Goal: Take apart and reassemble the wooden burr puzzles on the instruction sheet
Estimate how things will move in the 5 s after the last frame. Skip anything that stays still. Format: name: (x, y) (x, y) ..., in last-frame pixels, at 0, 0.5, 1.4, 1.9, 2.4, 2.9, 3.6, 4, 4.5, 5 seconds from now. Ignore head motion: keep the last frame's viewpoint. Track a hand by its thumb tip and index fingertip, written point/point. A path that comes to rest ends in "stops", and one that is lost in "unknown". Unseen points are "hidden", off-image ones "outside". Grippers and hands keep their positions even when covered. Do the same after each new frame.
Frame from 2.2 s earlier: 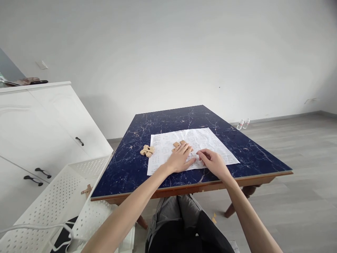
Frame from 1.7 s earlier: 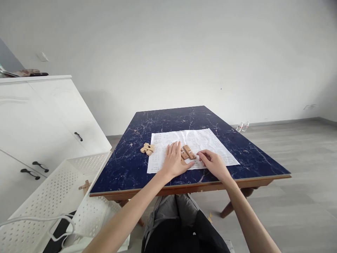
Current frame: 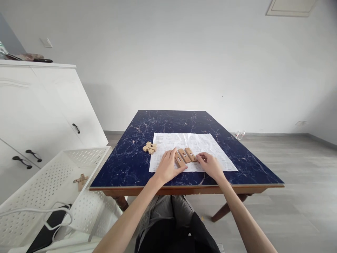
flat slotted wooden piece: (180, 160) (171, 151) (173, 149) (181, 150) (184, 156) (181, 157) (181, 159) (180, 154) stops
flat slotted wooden piece: (190, 155) (186, 155) (189, 156) (203, 157) (210, 161) (212, 161) (210, 162) (207, 163) stops
left hand: (187, 166)/(179, 147) (173, 150)/(171, 143) (162, 145)/(177, 143) (175, 149)/(186, 147) (181, 157)/(191, 153) (177, 159)/(188, 152) (178, 160)/(188, 155) (173, 157)/(181, 148) (171, 156)/(182, 147) (170, 156)/(176, 146)
right hand: (196, 155)/(196, 158) (188, 154)/(193, 158) (185, 156)/(184, 160) (189, 157)/(188, 161) (190, 160)/(191, 166) (190, 160)/(189, 166) (189, 161)/(189, 167) (187, 161)/(186, 170) (188, 163)/(184, 172) (187, 161)/(187, 171)

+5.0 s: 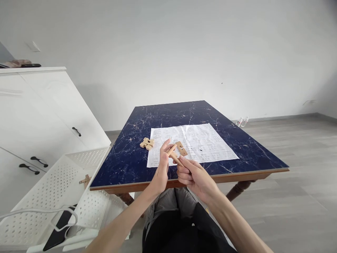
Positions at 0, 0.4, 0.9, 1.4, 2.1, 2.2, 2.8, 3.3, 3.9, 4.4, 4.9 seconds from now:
flat slotted wooden piece: (172, 150) (175, 152) (176, 154) (175, 152) (169, 141) (170, 138) (169, 131) (168, 132) (171, 134) (172, 133) (174, 133)
flat slotted wooden piece: (176, 159) (174, 155) (174, 156) (178, 153) (174, 146) (175, 143) (173, 136) (171, 136) (173, 137) stops
flat slotted wooden piece: (182, 149) (182, 149) (182, 149) (182, 149) (182, 149) (182, 149) (182, 145) (180, 129) (179, 131) (179, 134) (173, 140)
left hand: (163, 152)/(170, 140) (164, 154)/(168, 140) (166, 156)/(170, 141) (167, 145)/(183, 146) (166, 135)/(175, 136) (167, 132)/(175, 133) (167, 126)/(172, 131) (167, 126)/(173, 131) (170, 128)/(175, 136) (172, 127)/(175, 136) (173, 127)/(174, 135)
right hand: (179, 156)/(181, 165) (180, 154)/(182, 165) (178, 155)/(180, 167) (183, 146)/(180, 161) (188, 140)/(191, 150) (190, 140)/(192, 145) (181, 147)/(185, 148) (179, 128)/(182, 132) (180, 131)/(177, 133) (180, 131)/(179, 134) (176, 136)/(177, 136)

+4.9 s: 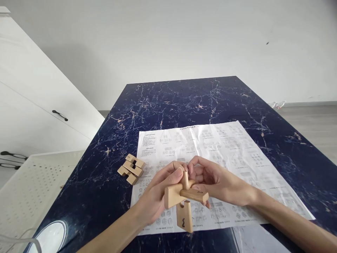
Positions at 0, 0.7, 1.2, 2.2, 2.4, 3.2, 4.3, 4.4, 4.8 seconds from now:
flat slotted wooden piece: (185, 185) (177, 179) (184, 183) (244, 121) (245, 122) (240, 122) (239, 123) stops
flat slotted wooden piece: (185, 204) (178, 194) (180, 195) (245, 124) (245, 124) (241, 125) stops
flat slotted wooden piece: (182, 195) (174, 185) (175, 190) (246, 122) (247, 123) (243, 123) (242, 126) stops
white instruction sheet: (203, 165) (203, 165) (203, 165) (203, 165) (203, 165) (196, 169) stops
left hand: (185, 169)/(185, 182) (176, 161)/(185, 170) (177, 162)/(182, 176) (182, 165)/(186, 170) (184, 167)/(185, 173) (227, 205)/(219, 183) (240, 240)/(226, 177) (240, 239)/(230, 184) (228, 222)/(223, 213)
right hand: (190, 189)/(191, 179) (188, 182)/(189, 183) (193, 188)/(193, 186) (260, 119)/(258, 118) (260, 120)/(256, 119) (257, 120)/(253, 119) stops

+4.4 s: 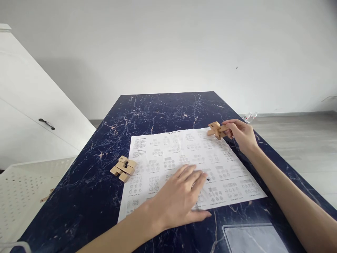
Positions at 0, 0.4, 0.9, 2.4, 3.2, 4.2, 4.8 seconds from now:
flat slotted wooden piece: (218, 131) (218, 131) (217, 132) (212, 138) (221, 134) stops
notched wooden block: (120, 174) (120, 174) (120, 174) (120, 174) (120, 173) (171, 162) (174, 158)
notched wooden block: (128, 162) (128, 162) (128, 162) (128, 162) (128, 162) (180, 156) (185, 158)
notched wooden block: (125, 168) (125, 168) (125, 168) (125, 168) (124, 167) (174, 160) (178, 161)
left hand: (214, 219)/(207, 176) (205, 207)/(202, 201) (202, 216)/(201, 210) (180, 187)/(182, 169) (137, 167)/(118, 158) (187, 168)/(174, 152) (184, 172)/(176, 152)
right hand: (225, 125)/(223, 126) (225, 126)/(222, 126) (224, 125)/(222, 127) (214, 136)/(212, 143) (186, 163)/(192, 172) (187, 151)/(195, 160) (187, 149)/(194, 159)

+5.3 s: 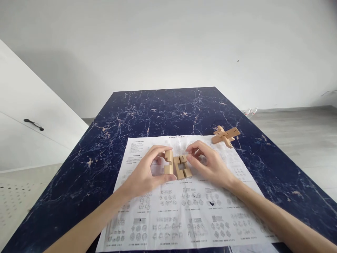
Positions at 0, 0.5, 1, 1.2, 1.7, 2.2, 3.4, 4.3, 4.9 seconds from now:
notched wooden block: (169, 162) (146, 149) (152, 154) (152, 154) (163, 153) (170, 160) (173, 168) (172, 170) (183, 172)
notched wooden block: (186, 167) (184, 164) (186, 168) (187, 164) (191, 153) (182, 168) (178, 170) (179, 171) (180, 164)
left hand: (178, 177)/(173, 151) (137, 133)/(152, 150) (152, 142)/(164, 147) (158, 150)/(163, 147) (166, 154)/(171, 156) (170, 158)/(175, 152) (178, 167)/(183, 157) (182, 173)/(184, 159) (182, 171)/(181, 156)
right hand: (188, 156)/(188, 155) (183, 168)/(181, 157) (184, 183)/(176, 157) (187, 174)/(181, 153) (188, 163)/(188, 142) (182, 179)/(177, 153) (180, 176)/(173, 159) (181, 175)/(171, 158) (177, 174)/(180, 157)

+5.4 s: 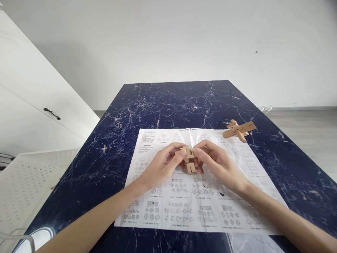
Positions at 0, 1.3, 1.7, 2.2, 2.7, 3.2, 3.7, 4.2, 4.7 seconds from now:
notched wooden block: (191, 163) (188, 166) (190, 165) (188, 163) (174, 143) (175, 144) (179, 147) (179, 147) (182, 151)
notched wooden block: (190, 153) (187, 156) (188, 155) (185, 155) (172, 138) (173, 139) (177, 141) (178, 142) (180, 145)
notched wooden block: hidden hidden hidden hidden (189, 161) (198, 153) (211, 153) (200, 150) (195, 149)
left hand: (189, 151)/(191, 149) (188, 155)/(186, 162) (188, 151)/(190, 160) (199, 178)/(192, 152) (186, 151)/(176, 135) (187, 154)/(177, 134) (191, 160)/(180, 137) (192, 160)/(181, 137) (195, 165)/(183, 138)
right hand: (194, 149)/(195, 157) (193, 153)/(195, 161) (192, 150)/(196, 162) (192, 149)/(201, 169) (187, 171)/(188, 149) (197, 161)/(189, 142) (210, 133)/(204, 157) (199, 155)/(187, 140) (200, 146)/(186, 153)

